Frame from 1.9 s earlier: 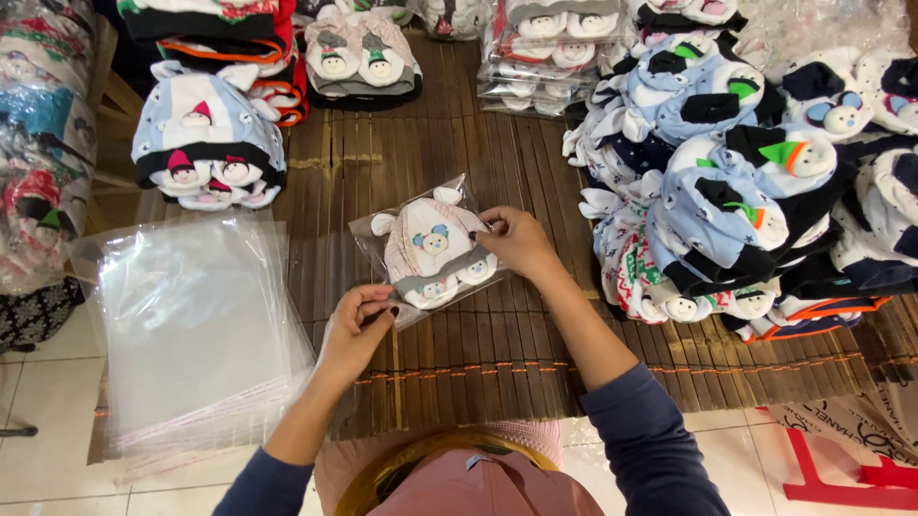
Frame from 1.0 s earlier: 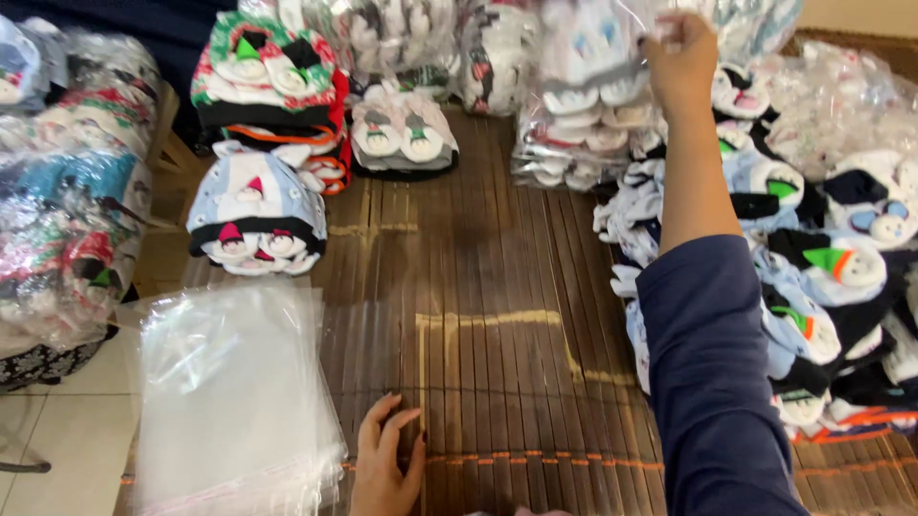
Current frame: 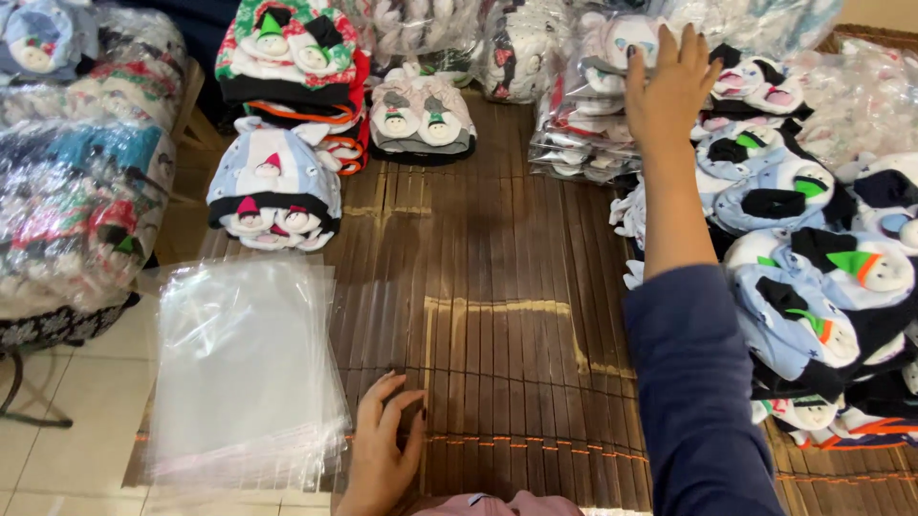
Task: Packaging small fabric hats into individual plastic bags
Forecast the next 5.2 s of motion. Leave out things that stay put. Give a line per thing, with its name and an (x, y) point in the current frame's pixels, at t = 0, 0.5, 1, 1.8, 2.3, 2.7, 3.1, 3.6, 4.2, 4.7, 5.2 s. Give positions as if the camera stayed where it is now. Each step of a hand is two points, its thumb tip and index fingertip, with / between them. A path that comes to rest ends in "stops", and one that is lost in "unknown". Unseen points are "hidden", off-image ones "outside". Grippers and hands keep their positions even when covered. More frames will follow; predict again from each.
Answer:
pink snowman hat with gray brim: (422, 122) (422, 122) (422, 122) (422, 114) (473, 74) (524, 218) (470, 355) (477, 354) stops
pink snowman bootie: (439, 120) (439, 120) (439, 120) (433, 107) (451, 183) (470, 260) (494, 359) (506, 360) (522, 361) (524, 359) (523, 345)
pink snowman bootie: (396, 113) (396, 113) (396, 113) (392, 109) (408, 190) (424, 276) (447, 391) (455, 386) (447, 382) (445, 362) (438, 361)
clear plastic bag: (248, 370) (241, 375) (267, 375) (309, 384) (310, 380) (313, 383) (303, 369) stops
left hand: (418, 423)/(419, 394) (300, 410)/(288, 384) (356, 417)/(352, 395) (369, 439)/(369, 406) (366, 432)/(365, 401) (374, 436)/(372, 407) (448, 436)/(444, 396) (467, 415)/(458, 387) (443, 419)/(459, 394) (482, 404)/(481, 379) (483, 399)/(485, 384)
right hand: (636, 51)/(665, 26) (521, 256)/(519, 236) (454, 230)/(458, 210) (416, 131)/(411, 119) (500, 77)/(486, 73) (560, 240)/(553, 231) (486, 423)/(472, 384) (505, 369)/(530, 345) (528, 359)/(539, 331) (506, 379)/(527, 348) (527, 372)/(529, 350)

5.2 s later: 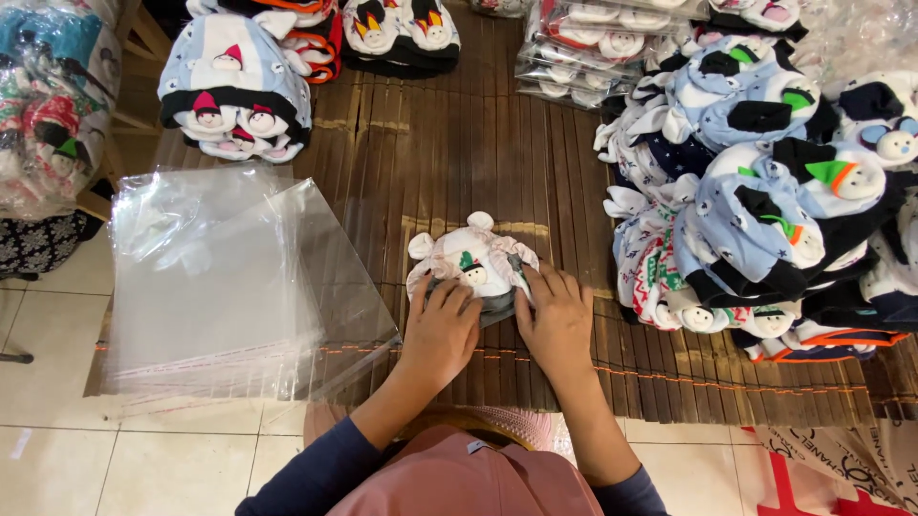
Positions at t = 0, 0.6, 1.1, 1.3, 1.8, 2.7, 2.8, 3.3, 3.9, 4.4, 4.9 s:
pink snowman bootie: (518, 264) (552, 277) (536, 314) (507, 307) (506, 296) (529, 293) stops
pink snowman bootie: (433, 275) (436, 277) (438, 280) (441, 279) (445, 278) (439, 277) (440, 276) (449, 295) (479, 319) (479, 311) (562, 295)
left hand: (476, 314)/(478, 301) (478, 309)/(478, 305) (470, 287)/(472, 288) (474, 287)/(478, 287) (478, 293)/(475, 290) (491, 301)/(488, 300) (492, 301)/(489, 300) (458, 344)/(455, 302) (467, 349)/(480, 311) (478, 324)/(475, 317) (466, 317)/(460, 311)
right hand: (521, 290)/(523, 268) (559, 303)/(557, 286) (550, 342)/(542, 327) (514, 326)/(513, 311) (511, 318)/(516, 300) (524, 309)/(529, 295) (522, 308)/(529, 294) (531, 313)/(537, 300) (503, 325)/(508, 299) (484, 341)/(486, 321) (570, 324)/(574, 303)

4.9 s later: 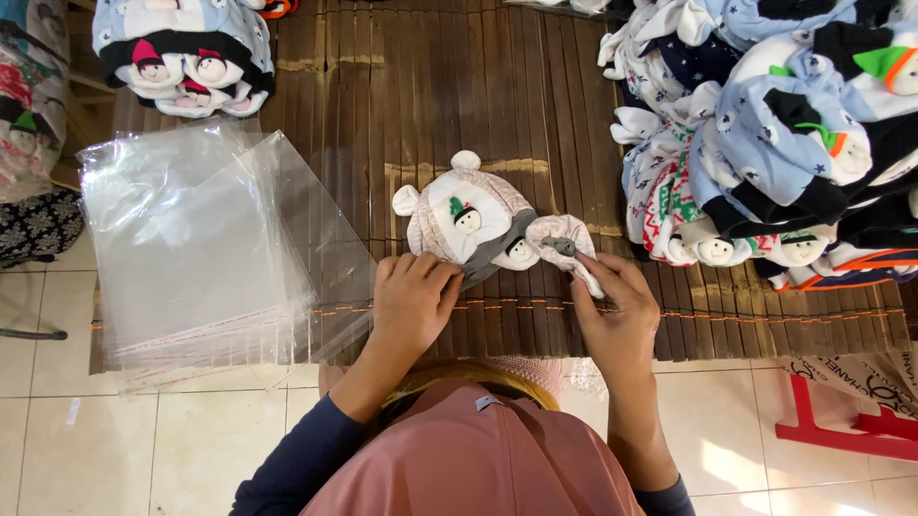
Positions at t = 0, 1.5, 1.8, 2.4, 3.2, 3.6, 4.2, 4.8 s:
pink snowman hat with gray brim: (466, 218) (460, 222) (460, 222) (458, 218) (461, 226) (451, 238) (483, 229) (527, 226)
pink snowman bootie: (565, 248) (465, 287) (470, 284) (470, 284) (475, 286) hidden hidden hidden
clear plastic bag: (277, 247) (277, 247) (277, 247) (277, 247) (277, 247) (277, 247) (273, 266) (315, 212)
left hand: (462, 277)/(455, 272) (444, 280)/(444, 278) (446, 295)/(445, 284) (445, 303)/(446, 278) (443, 288)/(453, 274) (464, 280)/(462, 264) (338, 386)/(314, 332) (352, 274)/(359, 252)
right hand: (575, 279)/(578, 256) (453, 298)/(463, 278) (529, 277)/(527, 261) (540, 238)/(537, 212) (504, 236)/(512, 193) (476, 313)/(470, 262) (509, 259)/(512, 246) (552, 257)/(557, 249)

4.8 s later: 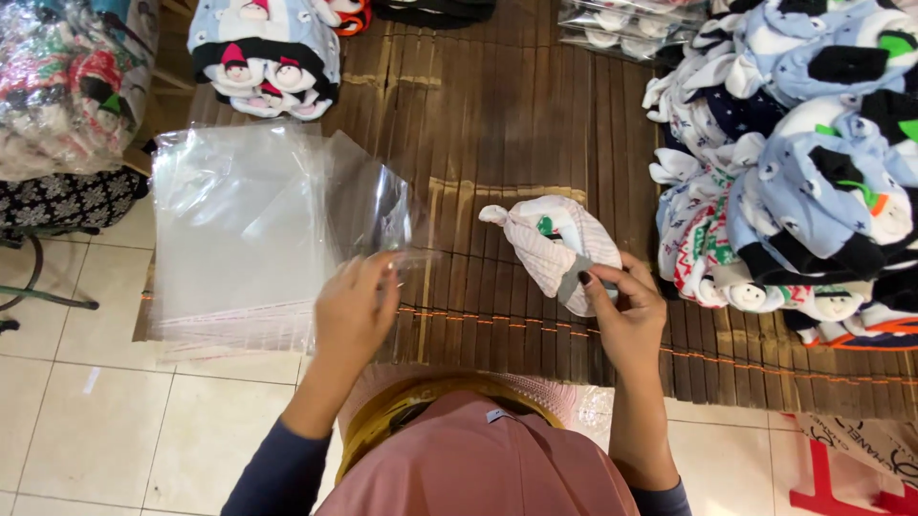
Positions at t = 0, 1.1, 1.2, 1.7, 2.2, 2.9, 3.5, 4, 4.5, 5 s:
pink snowman hat with gray brim: (559, 248) (632, 279) (634, 278) (580, 325) (540, 304) (505, 287) (491, 258) (496, 264) stops
clear plastic bag: (361, 215) (462, 198) (481, 193) (454, 203) (450, 208) (455, 225) (476, 224) (484, 227) stops
left hand: (390, 277)/(400, 256) (473, 257)/(492, 236) (482, 263)/(499, 247) (482, 285)/(475, 259) (456, 291)/(470, 271) (496, 289)/(510, 266) (504, 306)/(519, 286) (497, 307)/(512, 288) (496, 303)/(510, 287) (491, 301)/(502, 280)
right hand: (583, 279)/(588, 272) (656, 324)/(660, 315) (656, 324)/(660, 316) (625, 366)/(626, 355) (570, 331)/(570, 323) (527, 319)/(529, 310) (485, 325)/(507, 293) (461, 319)/(486, 248) (468, 317)/(489, 277) (461, 348)/(485, 276)

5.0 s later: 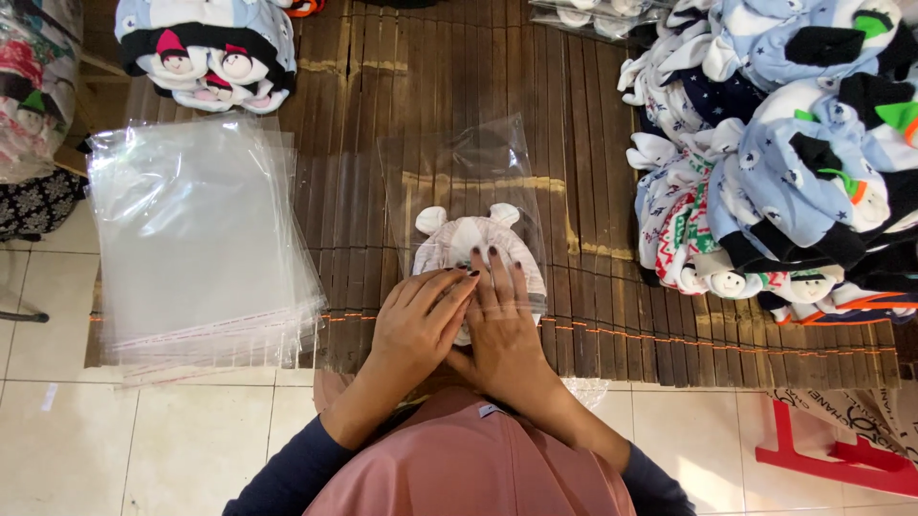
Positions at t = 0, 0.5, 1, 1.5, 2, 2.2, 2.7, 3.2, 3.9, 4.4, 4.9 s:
pink snowman hat with gray brim: (475, 259) (465, 223) (457, 198) (459, 191) (454, 186) (455, 187) (456, 174) (459, 202) (457, 191) (459, 76) outside
pink snowman bootie: hidden (515, 274) (505, 241) (501, 235) (496, 230) (496, 230) (499, 202) (501, 245) (508, 229) (521, 115) outside
pink snowman bootie: hidden hidden (451, 257) (454, 247) (449, 243) (450, 242) (439, 208) (451, 256) (462, 252) (484, 149) outside
clear plastic bag: (462, 221) (458, 222) (460, 224) (462, 223) (458, 218) (460, 220) (456, 191) (461, 214) (463, 205) (468, 77) outside
left hand: (468, 298)/(479, 276) (466, 307)/(481, 285) (464, 308)/(479, 288) (365, 296)/(375, 281) (394, 270)/(399, 258) (389, 267)/(393, 258) (366, 228)/(370, 219) (391, 253)/(382, 236) (414, 276)/(418, 251) (403, 288)/(402, 258) (407, 301)/(410, 276)
right hand: (438, 344)/(461, 269) (439, 298)/(441, 252) (442, 298)/(449, 247) (573, 335)/(559, 317) (536, 241)/(534, 243) (539, 239)/(536, 234) (554, 212)/(547, 214) (538, 238)/(549, 228) (513, 204)/(521, 185) (524, 72)/(521, 38) outside

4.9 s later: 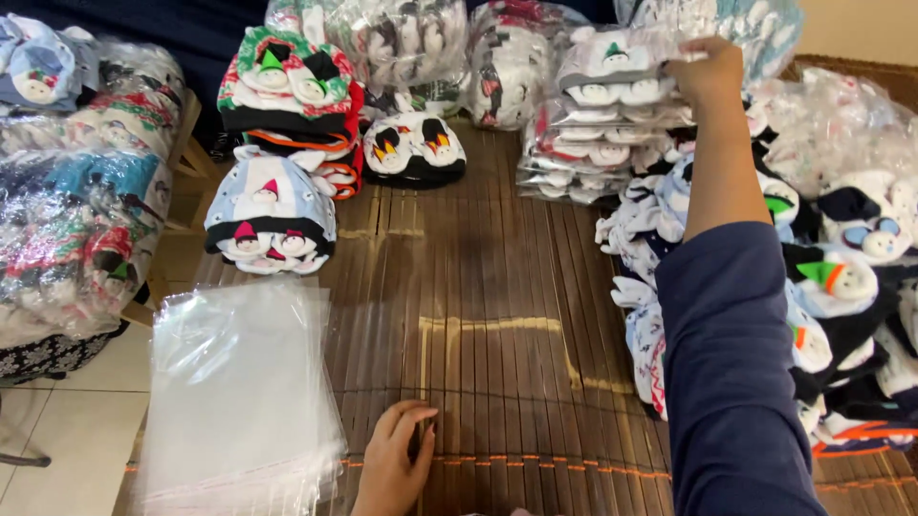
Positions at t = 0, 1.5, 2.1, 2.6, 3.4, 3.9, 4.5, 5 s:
pink snowman bootie: (592, 95) (619, 91) (619, 91) (619, 91) hidden hidden hidden hidden
white printed hat with black brim: (413, 155) (413, 155) (413, 155) (403, 148) (476, 350) (490, 358) (495, 370) (489, 379)
white printed bootie with black cuff: (387, 148) (387, 148) (406, 130) (410, 132) (513, 260) (549, 289) stops
white printed bootie with black cuff: (438, 143) (438, 143) (438, 133) (427, 130) (457, 264) (483, 380) (481, 398) (474, 413)
left hand: (429, 436)/(433, 411) (357, 464)/(358, 445) (354, 469)/(356, 452) (370, 462)/(370, 439) (488, 366)/(451, 315) (451, 416)/(451, 379) (459, 419)/(451, 406) (449, 435)/(447, 415)
right hand: (669, 66)/(681, 49) (391, 171)/(387, 135) (421, 155)/(423, 139) (434, 149)/(429, 134) (511, 301)/(512, 298) (516, 368)/(499, 353) (490, 423)/(499, 414) (492, 441)/(491, 425)

